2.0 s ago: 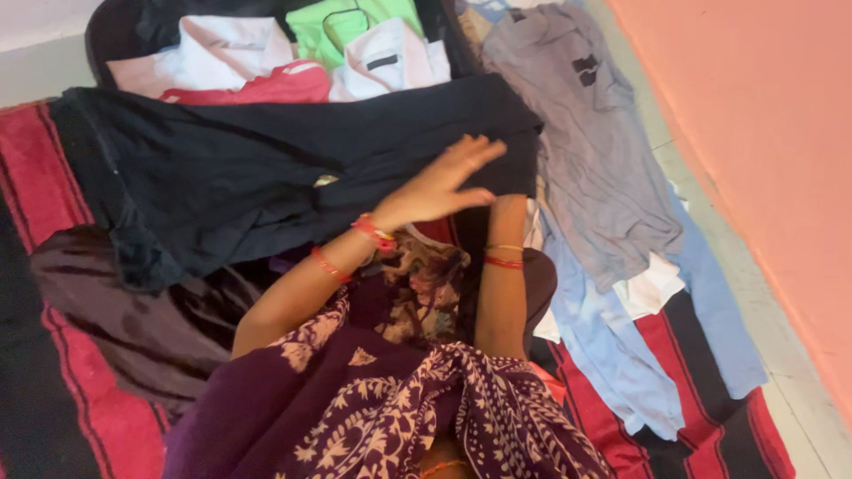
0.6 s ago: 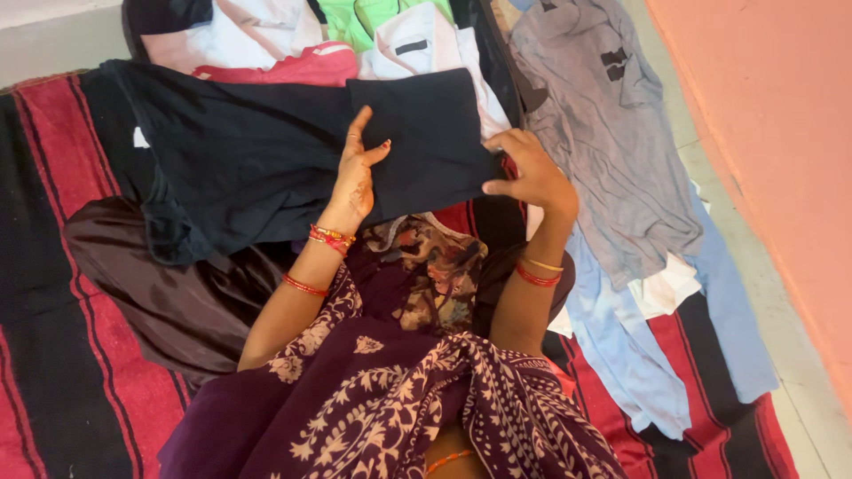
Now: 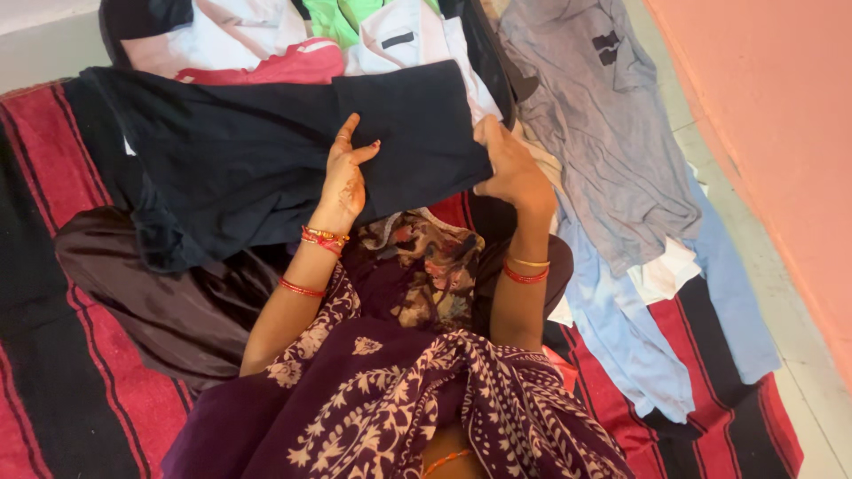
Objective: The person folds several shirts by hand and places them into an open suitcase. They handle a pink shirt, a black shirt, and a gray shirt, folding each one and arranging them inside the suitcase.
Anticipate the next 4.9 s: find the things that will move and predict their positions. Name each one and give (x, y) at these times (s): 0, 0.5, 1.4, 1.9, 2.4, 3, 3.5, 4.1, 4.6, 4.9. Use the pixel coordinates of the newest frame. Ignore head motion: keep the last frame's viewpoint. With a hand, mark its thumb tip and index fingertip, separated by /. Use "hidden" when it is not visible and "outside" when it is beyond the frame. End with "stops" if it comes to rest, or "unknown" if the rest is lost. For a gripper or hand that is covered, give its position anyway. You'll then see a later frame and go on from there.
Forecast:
black garment: (293, 157) (290, 156) (310, 151) (373, 140) (318, 147) (316, 146) (322, 143) stops
left hand: (375, 150)/(360, 113) (377, 156)/(359, 112) (415, 166)/(402, 118) (480, 165)/(471, 122) (350, 124)/(368, 111) (365, 141)/(359, 89) (419, 136)/(419, 91) (440, 174)/(423, 118) (414, 183)/(389, 128) (313, 111)/(321, 78)
right hand: (473, 188)/(480, 137) (526, 131)/(531, 111) (476, 131)/(464, 88) (535, 144)/(544, 96) (396, 154)/(390, 86) (436, 157)/(442, 107) (446, 179)/(454, 157) (443, 133)/(455, 127) (430, 147)/(440, 124) (387, 105)/(393, 58)

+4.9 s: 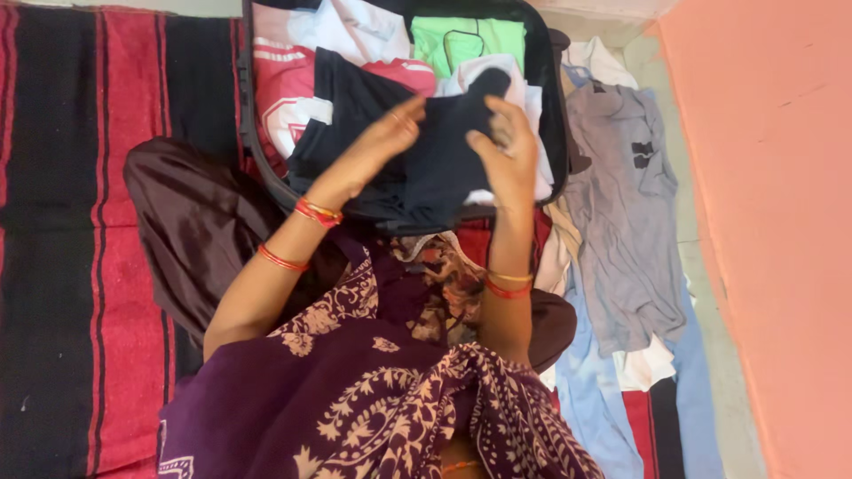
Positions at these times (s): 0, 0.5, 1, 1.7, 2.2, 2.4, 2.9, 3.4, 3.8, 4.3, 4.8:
black garment: (406, 153) (339, 121) (345, 127) (433, 47) (333, 58) (329, 42) (334, 43) (336, 50) (328, 54) (357, 56) (357, 56)
left hand: (411, 123)/(419, 97) (305, 113)/(286, 67) (309, 127)/(314, 81) (286, 93)/(278, 65) (291, 98)/(271, 71) (308, 83)/(275, 41) (378, 58)/(360, 18) (368, 40)/outside (396, 77)/(393, 43) (445, 168)/(462, 140) (448, 171)/(467, 146)
right hand: (469, 139)/(488, 102) (348, 158)/(349, 121) (391, 134)/(387, 135) (475, 23)/outside (352, 106)/(313, 66) (355, 110)/(324, 71) (400, 183)/(390, 159) (483, 170)/(484, 158) (485, 172)/(485, 163) (482, 172)/(482, 162) (624, 229)/(626, 226)

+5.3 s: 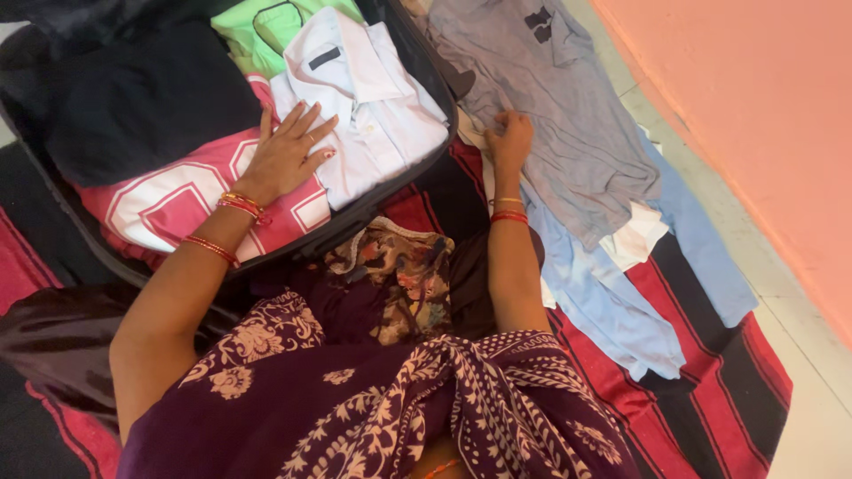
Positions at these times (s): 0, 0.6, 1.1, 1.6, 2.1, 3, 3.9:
gray T-shirt: (549, 100) (555, 100) (569, 89) (566, 112) (584, 125) (458, 144) (451, 150)
left hand: (331, 154)/(335, 120) (331, 153)/(336, 119) (432, 149)/(440, 127) (517, 162)/(499, 142) (497, 72)/(483, 53) (279, 128)/(264, 107) (270, 134)/(284, 121)
right hand: (489, 131)/(499, 120) (537, 101)/(539, 107) (596, 93)/(595, 103) (663, 121)/(666, 134) (693, 136)/(710, 148) (473, 79)/(476, 71) (463, 38)/(458, 38)

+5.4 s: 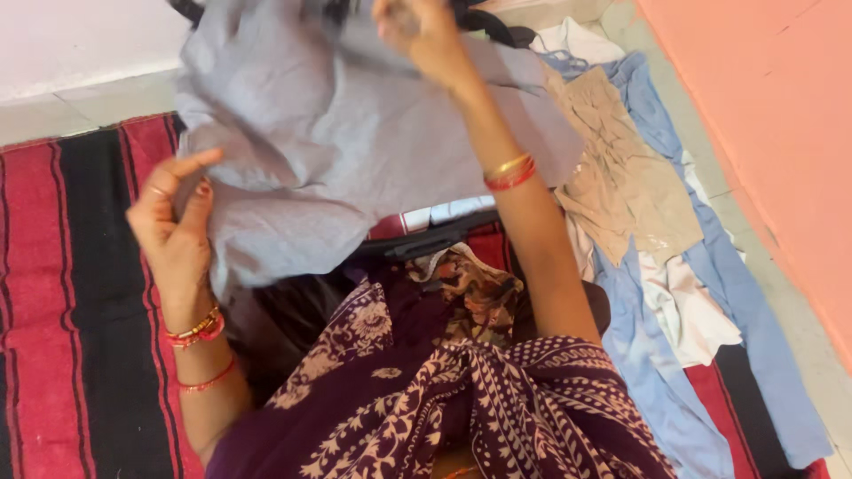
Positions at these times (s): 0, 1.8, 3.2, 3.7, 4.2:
gray T-shirt: (359, 133) (349, 52) (395, 166) (390, 152) (387, 159)
left hand: (208, 188)/(208, 162) (174, 120)/(126, 52) (218, 261)/(225, 248) (228, 199)/(206, 179) (236, 196)/(231, 186)
right hand: (374, 45)/(380, 34) (756, 0)/outside (664, 195)/(678, 186) (605, 182)/(619, 164) (562, 188)/(550, 192)

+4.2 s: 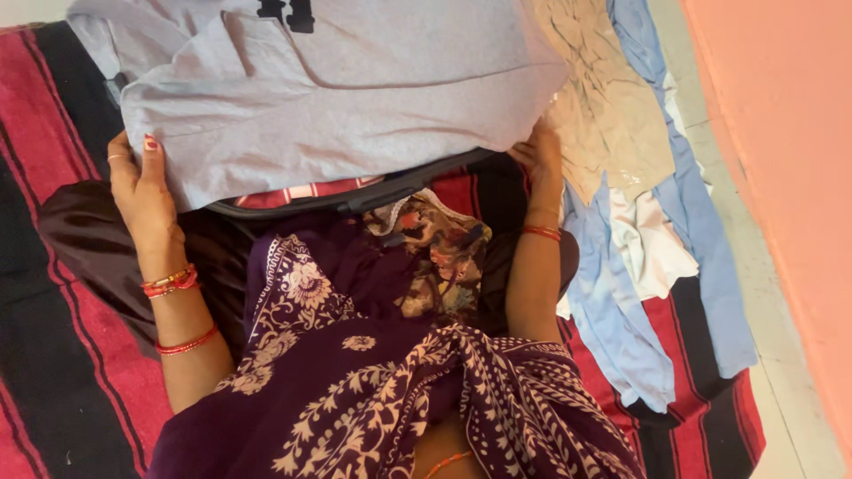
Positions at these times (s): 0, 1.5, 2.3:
gray T-shirt: (339, 87) (319, 109) (307, 90)
left hand: (150, 139)/(141, 125) (293, 146)/(289, 121) (270, 123)/(257, 96)
right hand: (539, 118)/(525, 122) (548, 93)/(561, 77) (556, 53)/(558, 38)

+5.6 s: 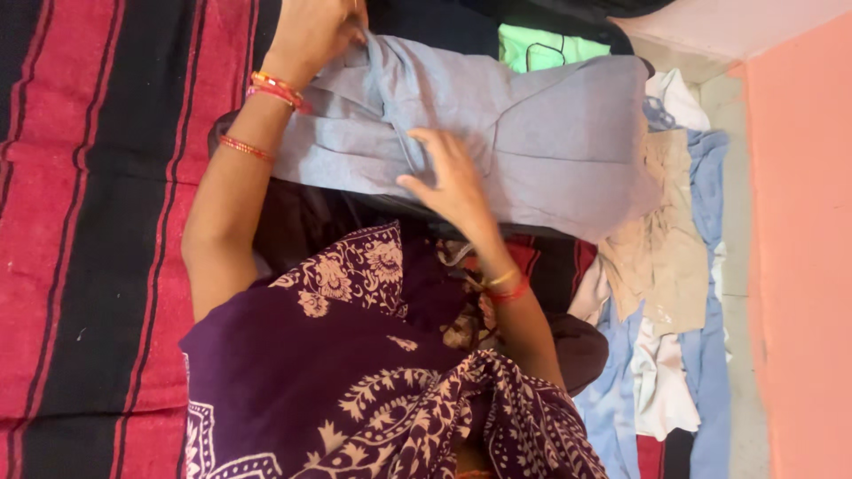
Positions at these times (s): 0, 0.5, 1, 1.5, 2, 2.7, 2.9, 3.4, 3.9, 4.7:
gray T-shirt: (466, 133) (455, 123) (457, 122) (474, 130) (480, 129) (471, 131) (473, 131) (488, 137) (490, 137) (482, 156)
right hand: (407, 177)/(419, 132) (407, 109)/(407, 103) (388, 150)/(378, 120) (433, 104)/(439, 53) (466, 55)/outside (409, 204)/(397, 180) (482, 205)/(479, 188) (624, 213)/(622, 208) (621, 209)/(621, 202) (677, 183)/(676, 182)

